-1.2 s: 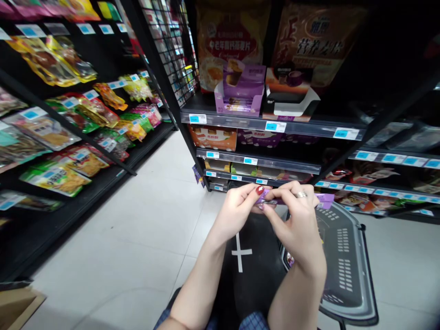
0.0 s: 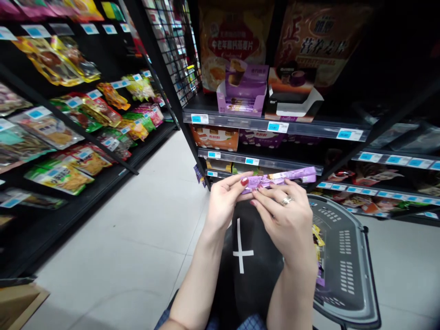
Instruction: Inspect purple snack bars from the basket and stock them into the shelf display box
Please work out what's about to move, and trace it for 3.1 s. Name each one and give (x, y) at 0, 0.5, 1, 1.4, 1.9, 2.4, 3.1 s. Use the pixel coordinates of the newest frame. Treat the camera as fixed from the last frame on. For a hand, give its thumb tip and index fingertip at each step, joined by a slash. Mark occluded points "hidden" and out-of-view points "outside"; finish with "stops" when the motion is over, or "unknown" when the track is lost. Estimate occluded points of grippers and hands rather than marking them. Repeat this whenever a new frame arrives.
purple snack bar: (274, 180) (298, 189) (294, 188) (291, 199) (287, 206) (286, 211) (295, 190)
left hand: (251, 178)/(254, 173) (258, 195)/(263, 183) (274, 211)/(273, 198) (277, 225)/(275, 226) (284, 228)/(282, 229) (293, 217)/(290, 222) (266, 189)/(263, 191)
right hand: (256, 200)/(249, 194) (316, 182)/(317, 185) (304, 185)/(304, 186) (310, 186)/(306, 187) (310, 185)/(306, 188) (308, 185)/(304, 192) (333, 190)/(335, 192)

